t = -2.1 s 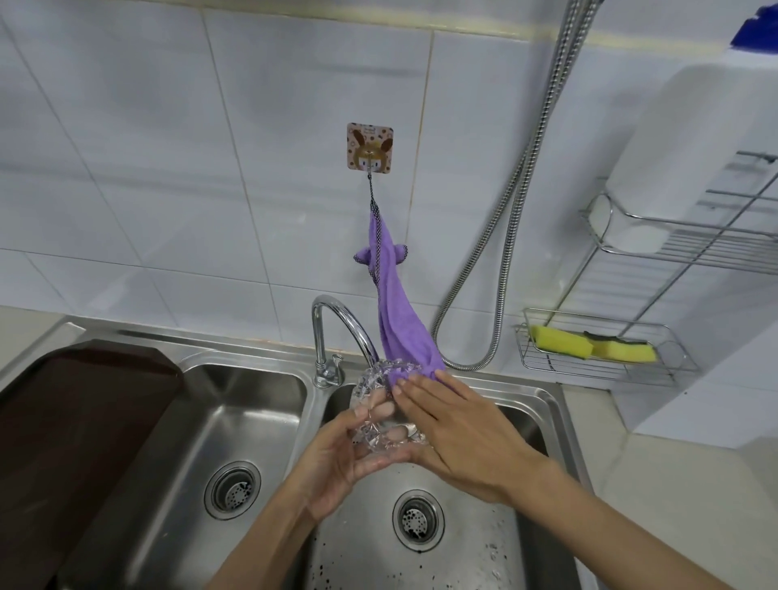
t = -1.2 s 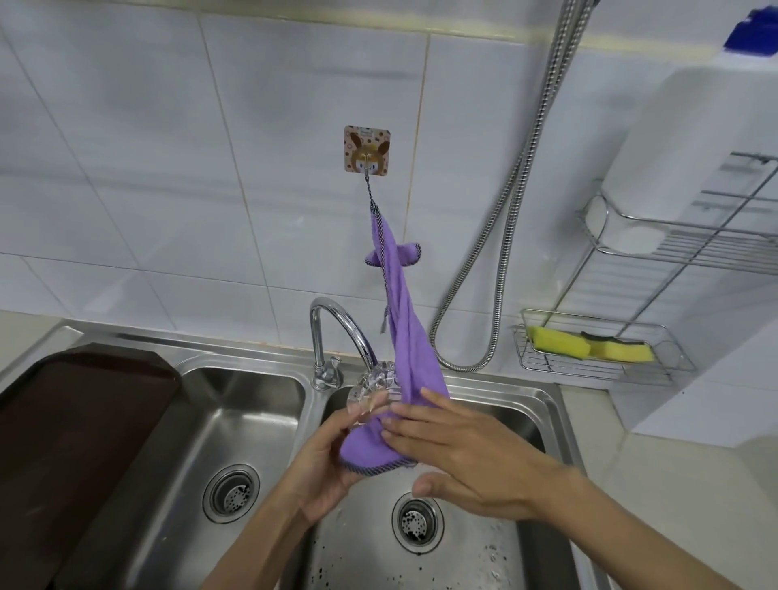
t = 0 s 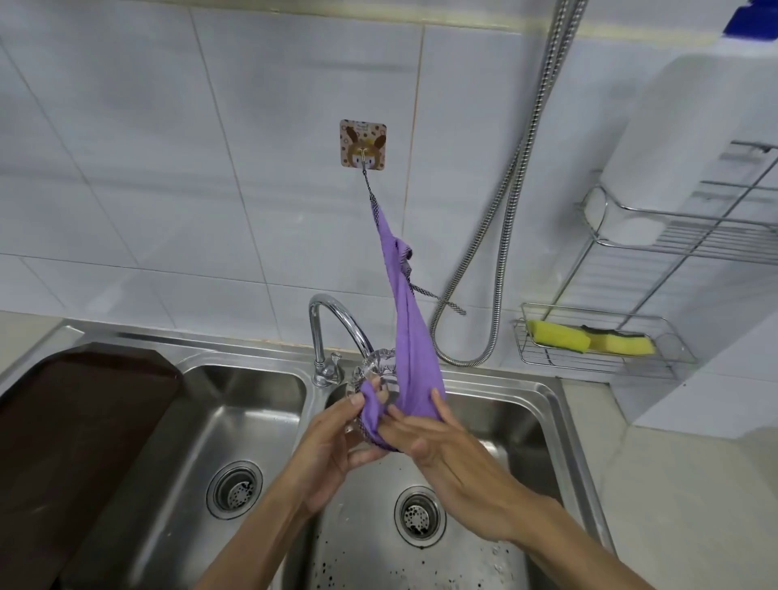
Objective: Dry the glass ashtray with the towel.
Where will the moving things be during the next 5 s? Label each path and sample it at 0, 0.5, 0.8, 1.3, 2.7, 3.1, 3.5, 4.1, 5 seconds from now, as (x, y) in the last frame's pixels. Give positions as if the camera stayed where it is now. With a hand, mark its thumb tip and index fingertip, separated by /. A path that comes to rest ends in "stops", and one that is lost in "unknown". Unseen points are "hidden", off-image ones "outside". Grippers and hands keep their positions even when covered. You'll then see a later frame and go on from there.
glass ashtray: (379, 392) (393, 395) (390, 400) (395, 366) (393, 418) (383, 423) (396, 433) (401, 424) (389, 433)
purple towel: (410, 328) (405, 312) (404, 318) (384, 307) (404, 347) (392, 348) (398, 339) (384, 318) (395, 342)
left hand: (370, 395)/(387, 382) (375, 402)/(391, 390) (374, 397)/(391, 385) (361, 379)/(371, 355) (385, 409)/(397, 413) (383, 415)/(397, 412) (388, 413)/(395, 411) (404, 432)/(402, 426) (383, 405)/(401, 405)
right hand: (406, 436)/(363, 407) (393, 425)/(408, 375) (417, 467)/(404, 436) (435, 389)/(425, 360) (427, 427)/(434, 422) (402, 458)/(404, 390) (428, 452)/(403, 404) (421, 413)/(395, 392) (404, 432)/(399, 382)

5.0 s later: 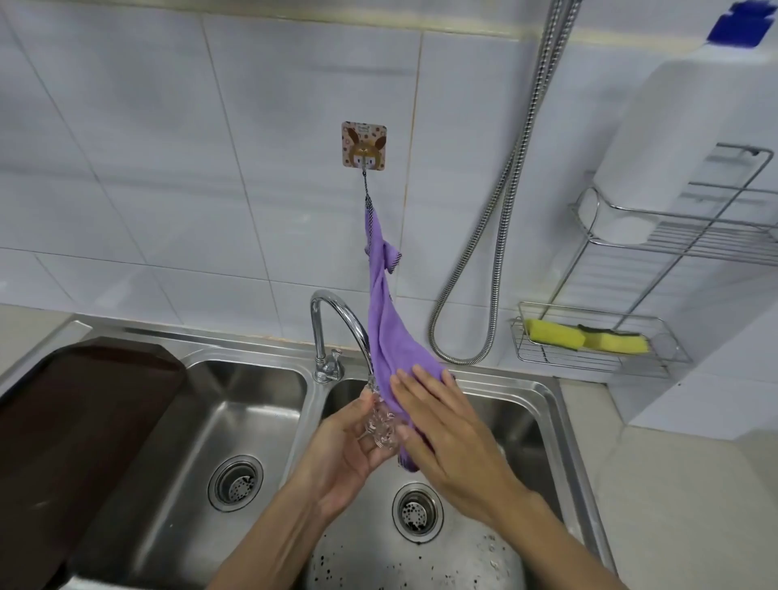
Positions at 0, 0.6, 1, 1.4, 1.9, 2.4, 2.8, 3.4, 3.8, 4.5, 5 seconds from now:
glass ashtray: (385, 422) (382, 409) (367, 410) (375, 406) (379, 422) (398, 435) (375, 399) (366, 425) (391, 411) (394, 413) (403, 421)
purple towel: (391, 335) (393, 338) (385, 339) (387, 339) (387, 332) (378, 320) (397, 341) (391, 343) (407, 331) (399, 330) (409, 333)
left hand: (380, 396)/(397, 396) (366, 381)/(383, 387) (370, 376)/(389, 378) (371, 379)/(387, 382) (362, 401)/(370, 404) (383, 406)/(391, 404) (363, 386)/(379, 384) (366, 394)/(382, 384) (389, 411)/(389, 414) (371, 396)/(399, 400) (393, 423)/(382, 382)
right hand: (399, 421)/(395, 374) (415, 434)/(406, 388) (408, 451)/(388, 423) (422, 447)/(401, 412) (409, 423)/(393, 383) (423, 383)/(392, 362) (412, 446)/(396, 401) (408, 440)/(380, 396) (433, 394)/(427, 357) (438, 425)/(419, 407) (427, 440)/(431, 436)

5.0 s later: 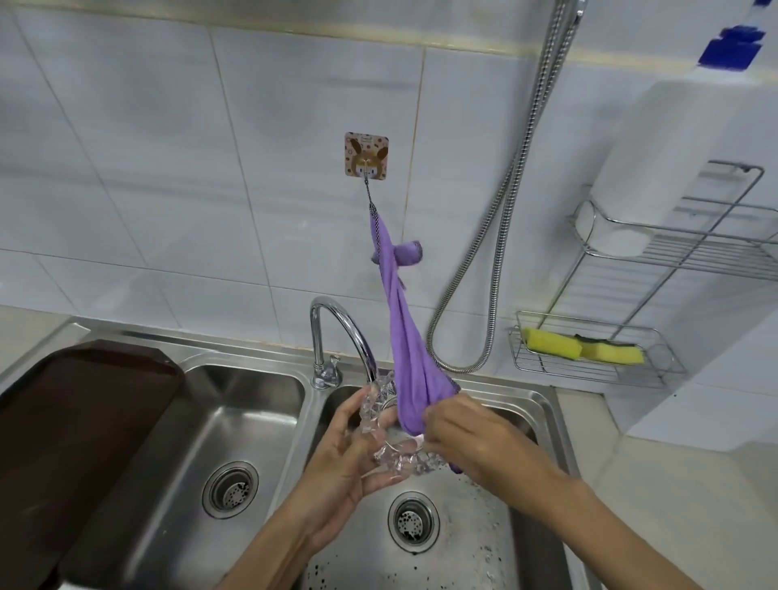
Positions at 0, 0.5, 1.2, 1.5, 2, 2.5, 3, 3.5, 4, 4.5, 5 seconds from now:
glass ashtray: (401, 428) (376, 438) (383, 449) (382, 418) (370, 430) (380, 409) (371, 411) (387, 392) (372, 411) (388, 400) (387, 406)
purple towel: (408, 341) (397, 358) (401, 338) (402, 333) (395, 331) (403, 326) (409, 324) (403, 315) (396, 313) (396, 312) (403, 311)
left hand: (391, 430)/(380, 389) (382, 430)/(376, 387) (375, 428)/(373, 384) (371, 423)/(364, 379) (366, 422)/(374, 387) (374, 409)/(363, 369) (368, 398)/(369, 365) (369, 392)/(360, 352) (369, 397)/(371, 363) (365, 400)/(367, 360) (360, 415)/(368, 367)
right hand: (425, 447)/(428, 443) (428, 424)/(406, 413) (393, 490)/(366, 412) (386, 471)/(400, 435) (384, 443)/(350, 411) (381, 446)/(408, 425) (385, 417)/(356, 389) (394, 408)/(420, 432) (373, 403)/(353, 366) (418, 373)/(411, 353) (442, 368)/(430, 353)

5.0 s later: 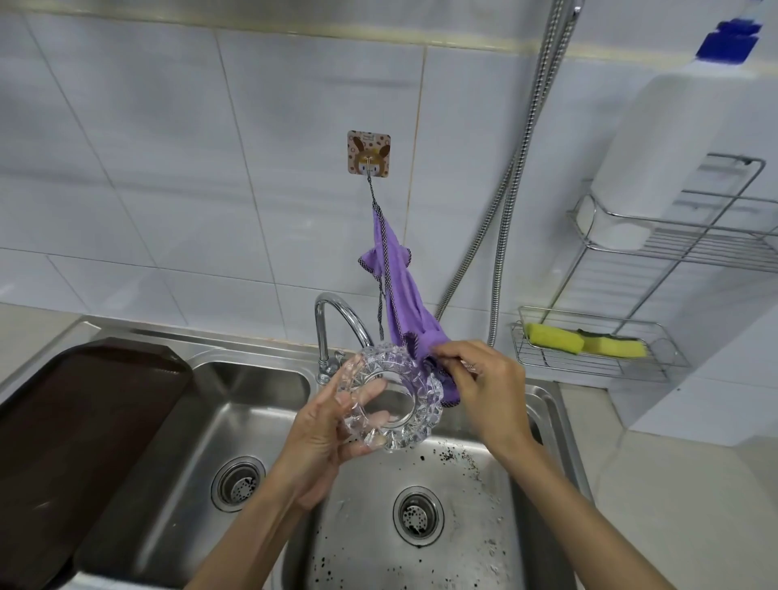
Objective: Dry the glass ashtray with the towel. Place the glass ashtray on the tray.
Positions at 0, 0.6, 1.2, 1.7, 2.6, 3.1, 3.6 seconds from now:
glass ashtray: (390, 398) (389, 386) (396, 396) (370, 415) (84, 458) (61, 472) (58, 476)
purple towel: (406, 307) (408, 304) (395, 308) (358, 311) stops
left hand: (364, 405)/(371, 361) (357, 383)/(364, 356) (369, 396)/(370, 363) (351, 419)/(337, 393) (25, 471)/(44, 455) (8, 485)/(28, 471) (2, 484)/(18, 476)
right hand: (445, 362)/(432, 347) (449, 397)/(437, 397) (435, 428)/(420, 401) (409, 406)/(409, 396) (119, 441)/(125, 434) (97, 453)/(87, 457) (95, 447)/(94, 455)

